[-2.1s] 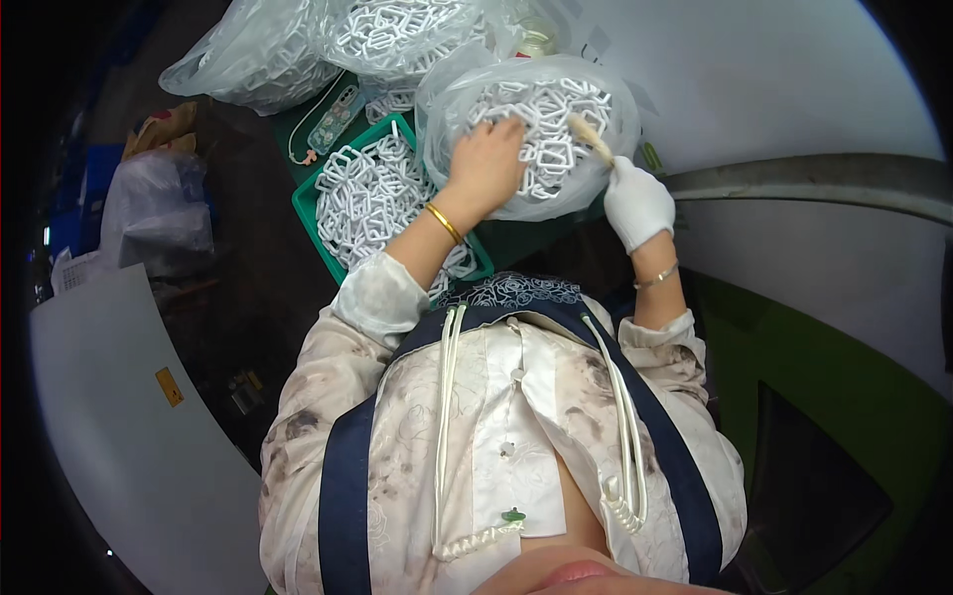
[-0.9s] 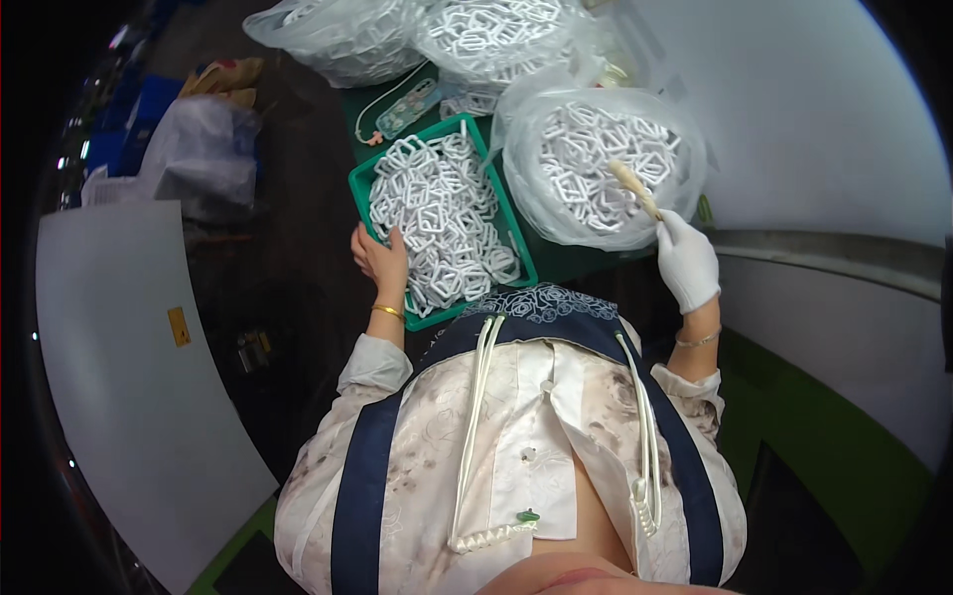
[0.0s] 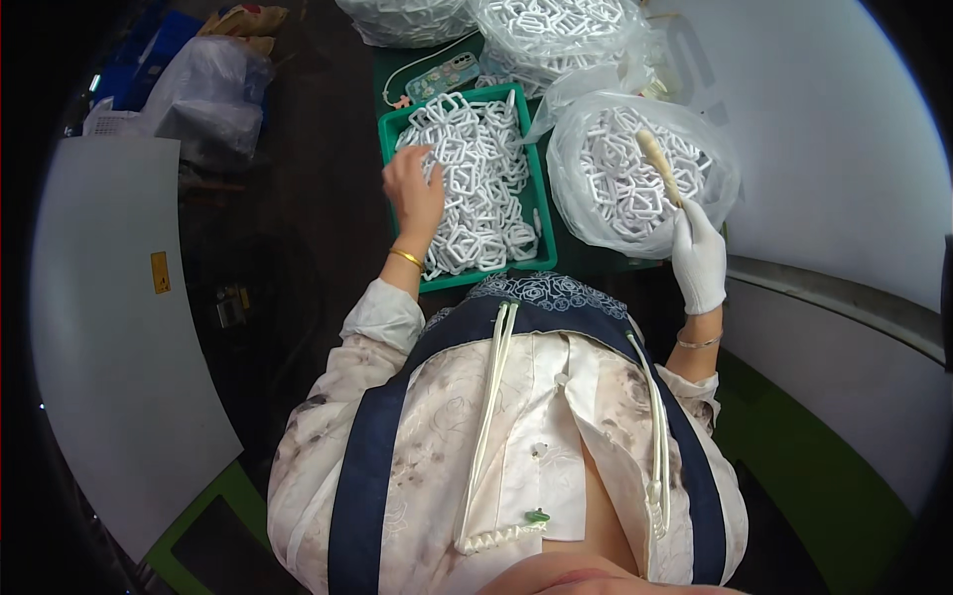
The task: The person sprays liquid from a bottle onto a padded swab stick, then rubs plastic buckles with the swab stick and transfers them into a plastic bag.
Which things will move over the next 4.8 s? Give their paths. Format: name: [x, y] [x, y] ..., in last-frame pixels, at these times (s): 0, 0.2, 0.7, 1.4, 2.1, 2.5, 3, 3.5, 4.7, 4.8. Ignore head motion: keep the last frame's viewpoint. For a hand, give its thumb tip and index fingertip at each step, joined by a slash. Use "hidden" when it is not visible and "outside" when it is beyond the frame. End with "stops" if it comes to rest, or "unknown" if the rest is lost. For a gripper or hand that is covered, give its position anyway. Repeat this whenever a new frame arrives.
padded swab stick: [660, 165] [663, 172] [655, 175] [646, 165] [674, 149] [682, 150] [699, 152] [686, 163] [669, 157] [688, 161]
bunch of white plastic buckles: hidden hidden [457, 168] [530, 150] [650, 194] [625, 164] [647, 179] [619, 159] stops
left hand: [428, 169]/[415, 146] [456, 178]/[455, 149] [458, 177]/[453, 161] [517, 153]/[526, 133] [644, 194]/[662, 165] [640, 156]/[661, 143] [644, 181]/[660, 153] [640, 142]/[661, 146] [635, 152]/[658, 137] [626, 154]/[649, 138]
right hand: [680, 213]/[678, 199] [681, 221]/[679, 205] [674, 223]/[671, 208] [653, 222]/[641, 210] [648, 214]/[654, 185] [654, 202]/[659, 185] [638, 208]/[649, 176] [667, 212]/[660, 202] [678, 209]/[665, 208] [687, 215]/[669, 216]

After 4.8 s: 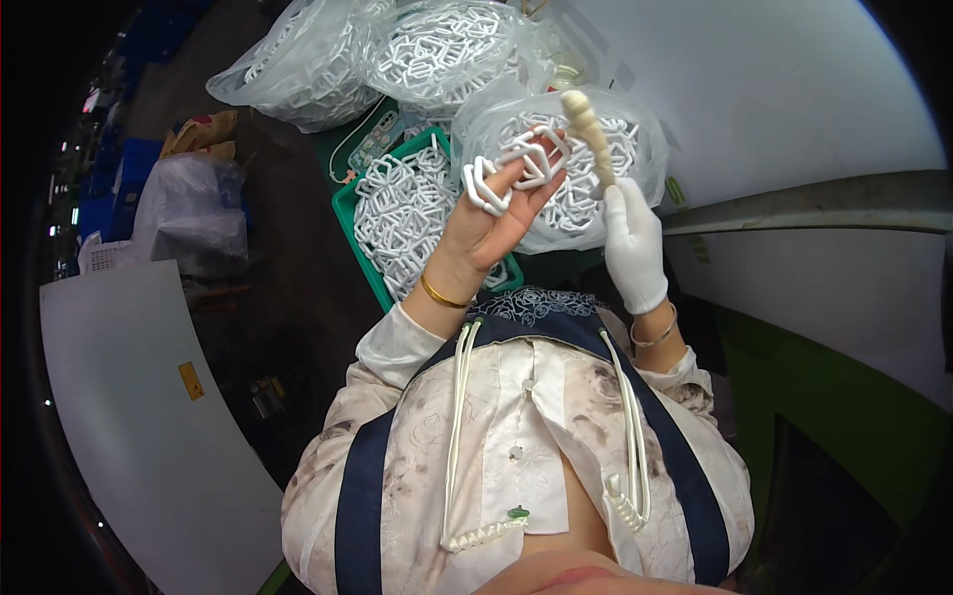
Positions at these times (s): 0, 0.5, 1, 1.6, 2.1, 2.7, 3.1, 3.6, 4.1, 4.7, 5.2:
padded swab stick: [591, 137] [551, 165] [681, 135] [652, 151] [634, 154] [621, 158] [620, 147] [623, 157] [607, 153] [516, 169] [578, 140]
bunch of white plastic buckles: [512, 168] [516, 164] [537, 146] hidden hidden hidden hidden hidden hidden hidden hidden
bunch of white plastic buckles: hidden hidden hidden hidden hidden hidden [420, 160] [421, 143] [428, 160] [467, 175] [554, 193]
left hand: [520, 158]/[539, 134] [521, 147]/[550, 130] [539, 139]/[531, 85] [445, 218]/[433, 189] [444, 205]/[431, 187] [436, 178]/[434, 172] [413, 164]/[418, 156] [422, 149]/[419, 139] [448, 179]/[446, 173] [458, 179]/[464, 159] [549, 202]/[561, 174]
right hand: [608, 189]/[595, 197] [586, 213]/[578, 213] [679, 194]/[661, 197] [656, 204]/[643, 208] [642, 202]/[629, 214] [634, 207]/[619, 211] [635, 198]/[619, 205] [635, 209]/[622, 213] [622, 205]/[612, 209] [554, 215]/[544, 213] [551, 215]/[556, 186]

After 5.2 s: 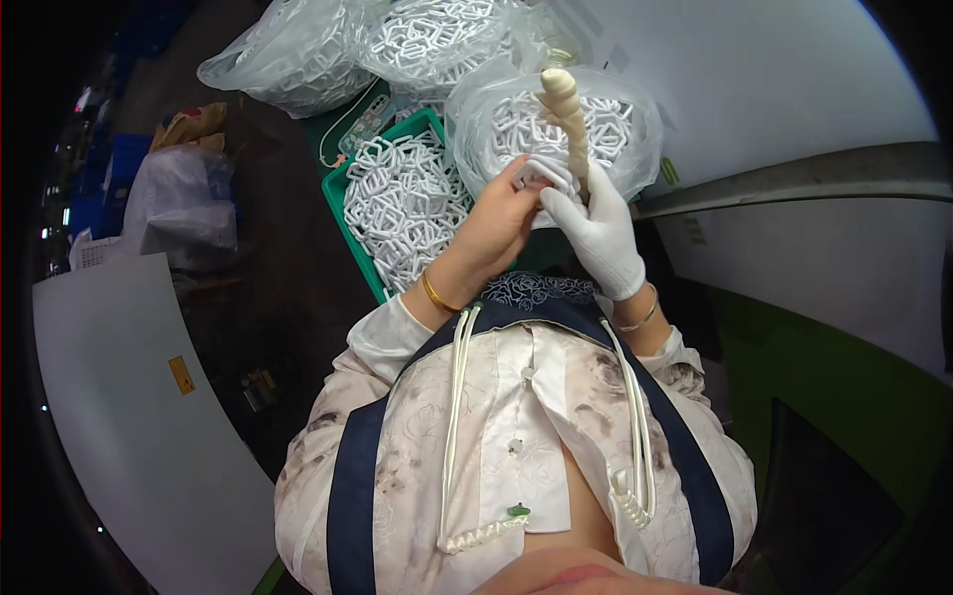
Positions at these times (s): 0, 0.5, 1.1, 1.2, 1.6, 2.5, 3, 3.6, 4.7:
padded swab stick: [570, 123] [568, 148] [600, 109] [544, 115] [579, 105] [552, 162] [599, 115] [648, 122] [639, 132]
bunch of white plastic buckles: [546, 176] [495, 163] [522, 174] [515, 182] [524, 175] [498, 159] [517, 166] [483, 111] hidden
left hand: [541, 185]/[554, 158] [513, 142]/[535, 131] [532, 154]/[561, 141] [530, 161]/[560, 146] [528, 163]/[553, 147] [504, 144]/[534, 130] [518, 151]/[544, 138] [477, 107]/[485, 71] [439, 206]/[439, 185]
right hand: [543, 198]/[548, 169] [576, 195]/[568, 193] [562, 177]/[578, 161] [542, 181]/[562, 163] [551, 176]/[566, 163] [572, 211]/[572, 209] [593, 168]/[590, 168] [650, 176]/[635, 188] [643, 182]/[631, 194]

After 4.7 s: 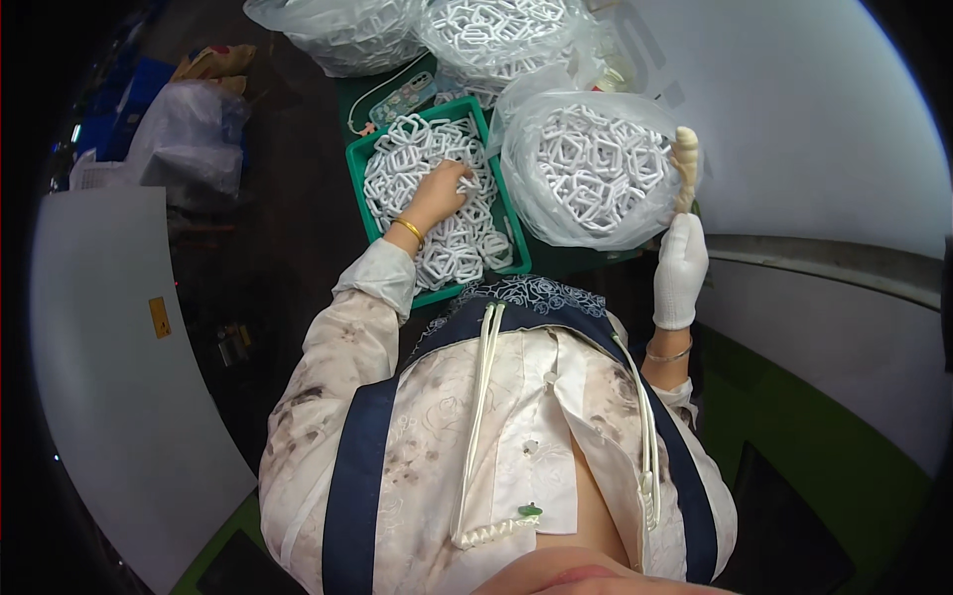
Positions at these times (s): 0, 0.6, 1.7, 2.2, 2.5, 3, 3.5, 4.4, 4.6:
padded swab stick: [686, 168] [682, 169] [628, 166] [631, 153] [636, 143] [609, 156] [686, 129] [654, 159] [714, 166]
bunch of white plastic buckles: [468, 183] [448, 178] [436, 161] [551, 151] [597, 180] [555, 149] [583, 173] [577, 159] [555, 100]
left hand: [463, 194]/[467, 173] [438, 180]/[443, 165] [421, 163]/[434, 123] [561, 141]/[576, 110] [601, 179]/[613, 152] [579, 143]/[592, 125] [595, 161]/[621, 150] [572, 138]/[605, 130] [551, 90]/[564, 54]
right hand: [680, 217]/[665, 224] [677, 217]/[663, 225] [639, 217]/[623, 225] [604, 208]/[603, 194] [595, 201]/[613, 175] [614, 210]/[613, 198] [632, 184]/[645, 171] [659, 209]/[643, 219] [701, 215]/[678, 219]

